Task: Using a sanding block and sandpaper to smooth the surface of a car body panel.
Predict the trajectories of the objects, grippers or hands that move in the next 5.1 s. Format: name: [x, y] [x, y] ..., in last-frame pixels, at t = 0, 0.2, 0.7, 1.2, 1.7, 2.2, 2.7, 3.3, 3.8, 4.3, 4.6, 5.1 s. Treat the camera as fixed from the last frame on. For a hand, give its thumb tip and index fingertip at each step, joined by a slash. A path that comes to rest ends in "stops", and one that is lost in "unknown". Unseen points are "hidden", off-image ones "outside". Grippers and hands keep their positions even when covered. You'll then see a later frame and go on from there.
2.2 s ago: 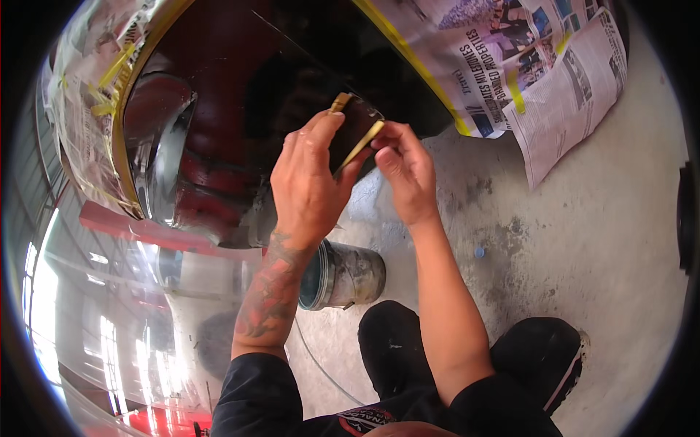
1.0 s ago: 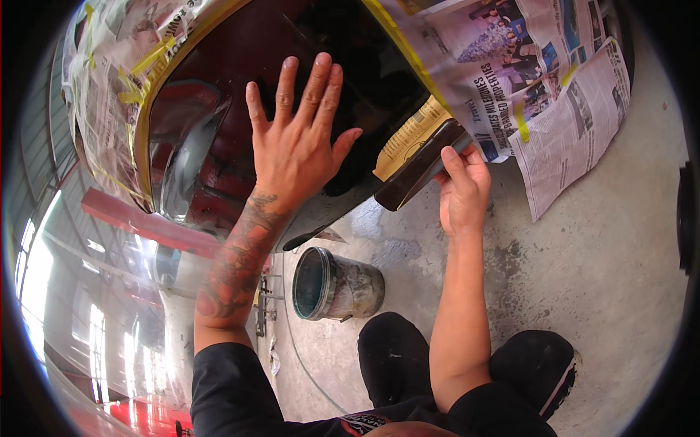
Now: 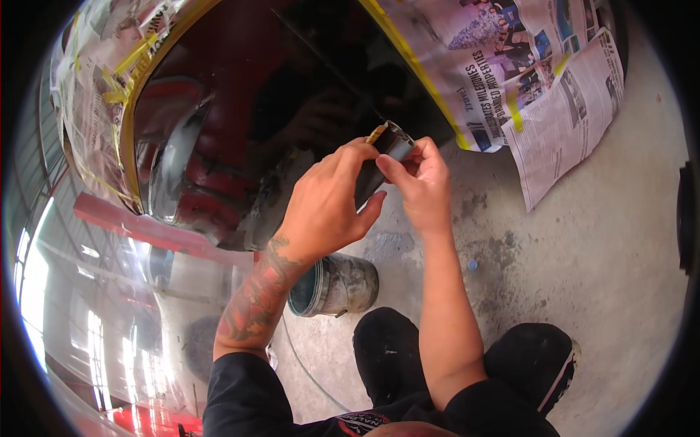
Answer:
sanding block wrapped in dark sandpaper: [383, 153] [370, 153] [332, 127] [334, 118] [326, 116] [330, 114] [333, 116] [328, 116] [333, 118] [341, 123] stops
left hand: [379, 187]/[365, 144] [366, 184]/[359, 145] [335, 142]/[345, 111] [333, 131]/[346, 103] [331, 130]/[342, 101] [329, 128]/[339, 95] [331, 129]/[342, 99] [330, 128]/[335, 96] [333, 128]/[343, 98] [339, 134]/[348, 106] [338, 130]/[347, 99] [340, 130]/[349, 99]
right hand: [377, 153]/[394, 150] [361, 159]/[379, 155] [370, 155]/[398, 121] [368, 166]/[403, 118] [370, 166]/[403, 118] unknown

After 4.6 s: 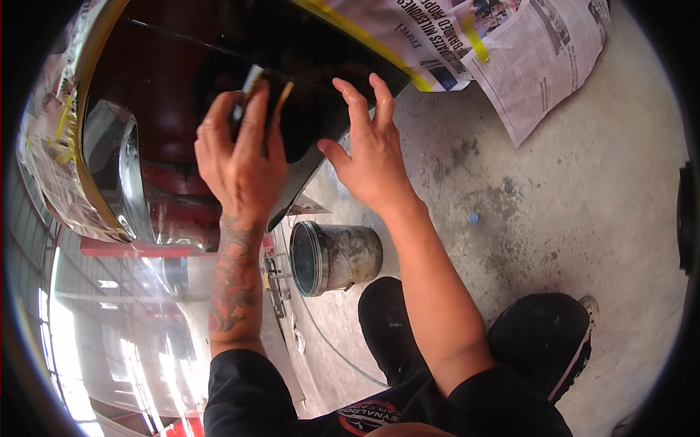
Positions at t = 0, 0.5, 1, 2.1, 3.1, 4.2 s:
sanding block wrapped in dark sandpaper: [262, 102] [261, 99] [248, 94] [225, 91] [260, 104] [262, 104]
left hand: [267, 111]/[262, 77] [270, 110]/[263, 76] [258, 107]/[248, 73] [242, 99]/[226, 65] [268, 111]/[258, 78] [269, 113]/[262, 79]

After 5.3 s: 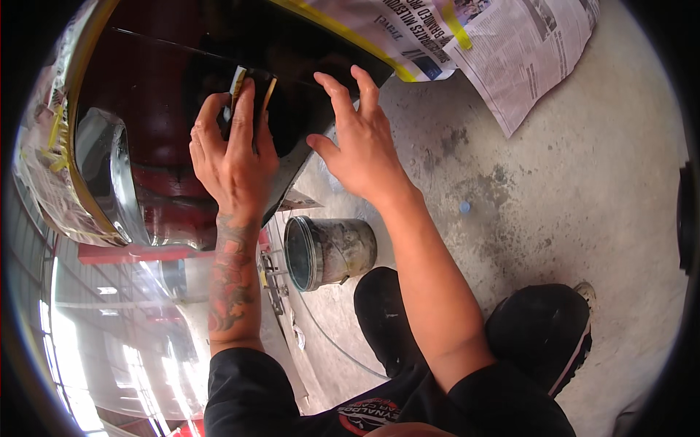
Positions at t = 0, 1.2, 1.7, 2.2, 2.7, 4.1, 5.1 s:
sanding block wrapped in dark sandpaper: [249, 104] [237, 99] [225, 96] [214, 95] [220, 96] [224, 98] [263, 158]
left hand: [257, 112]/[249, 78] [245, 109]/[233, 75] [238, 106]/[225, 73] [230, 102]/[213, 70] [234, 102]/[218, 71] [236, 107]/[225, 71] [271, 171]/[265, 136]

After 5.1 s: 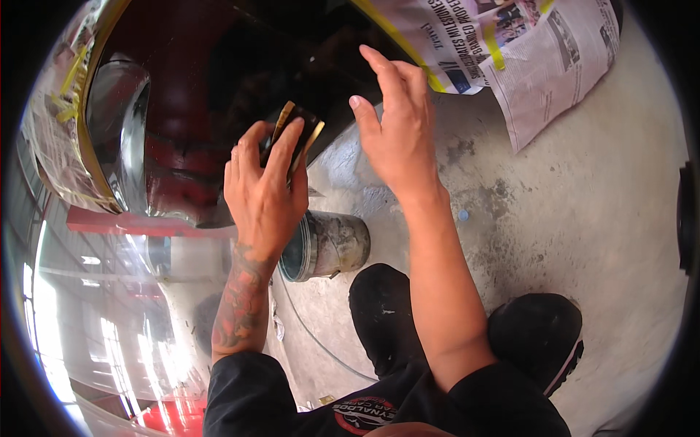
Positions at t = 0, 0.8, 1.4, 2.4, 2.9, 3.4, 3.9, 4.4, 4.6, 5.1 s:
sanding block wrapped in dark sandpaper: [291, 138] [287, 188] [282, 83] [279, 78] [288, 80] [291, 80] [277, 149] [279, 172] [274, 174] [275, 91]
left hand: [295, 153]/[298, 116] [298, 206]/[293, 171] [286, 92]/[285, 62] [285, 86]/[294, 60] [285, 88]/[298, 63] [286, 86]/[298, 59] [273, 145]/[250, 109] [259, 165]/[260, 125] [258, 166]/[258, 127] [282, 102]/[283, 69]
right hand: [346, 102]/[361, 50] [307, 110]/[291, 52] [319, 117]/[324, 60] [332, 114]/[341, 54] [332, 115]/[341, 55] [333, 117]/[342, 55] [301, 116]/[303, 66] [287, 141]/[274, 105] [286, 143]/[275, 107] [338, 98]/[351, 61]

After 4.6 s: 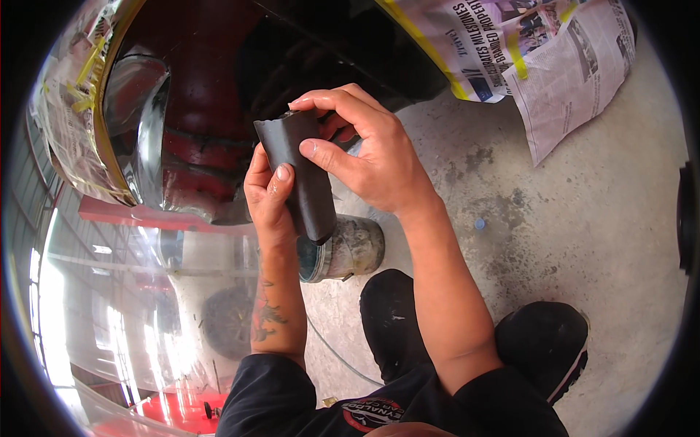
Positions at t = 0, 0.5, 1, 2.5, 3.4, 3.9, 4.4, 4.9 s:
sanding block wrapped in dark sandpaper: [297, 173] [301, 89] [303, 81] [299, 75] [309, 79] [317, 83] [312, 87] [328, 164]
left hand: [281, 164]/[282, 125] [307, 100]/[309, 68] [306, 85]/[311, 55] [308, 81]/[318, 50] [312, 85]/[321, 53] [315, 89]/[325, 58] [316, 98]/[325, 66] [311, 158]/[300, 81]
right hand: [311, 142]/[302, 105] [364, 100]/[378, 63] [357, 108]/[381, 62] [356, 112]/[383, 61] [353, 116]/[380, 62] [355, 118]/[382, 63] [355, 115]/[376, 73] [363, 127]/[316, 147]

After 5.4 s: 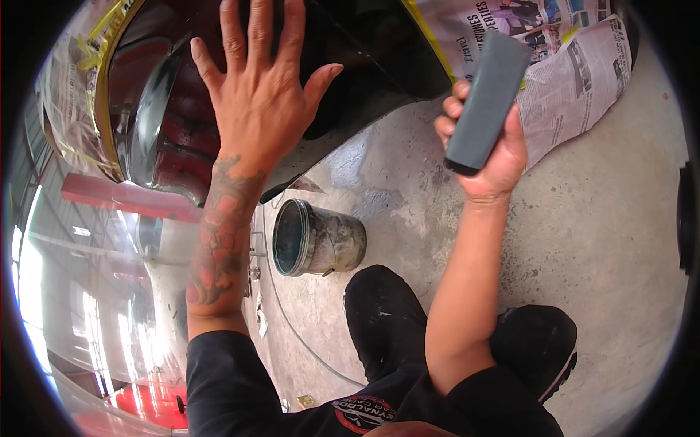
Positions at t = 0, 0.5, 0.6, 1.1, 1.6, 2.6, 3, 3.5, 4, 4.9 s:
sanding block wrapped in dark sandpaper: [486, 104] [497, 91] [466, 103] [285, 227] [287, 258] [290, 228] [293, 229] [250, 93] [258, 103] [211, 51]
left hand: [325, 71]/outside [373, 200]/[383, 167] [359, 222]/[363, 198] [278, 238]/[288, 238] [287, 247]/[282, 246] [293, 233]/[291, 224] [295, 236]/[291, 218] [268, 117]/[238, 67] [271, 122]/[249, 76] [217, 61]/[200, 18]
right hand: [526, 105]/[469, 70] [514, 96]/[481, 57] [469, 117]/[450, 73] [297, 240]/[295, 229] [285, 232]/[284, 221] [381, 18]/outside [375, 83]/[350, 48] [272, 73]/[265, 44] [261, 91]/[271, 57] [270, 57]/[265, 3]

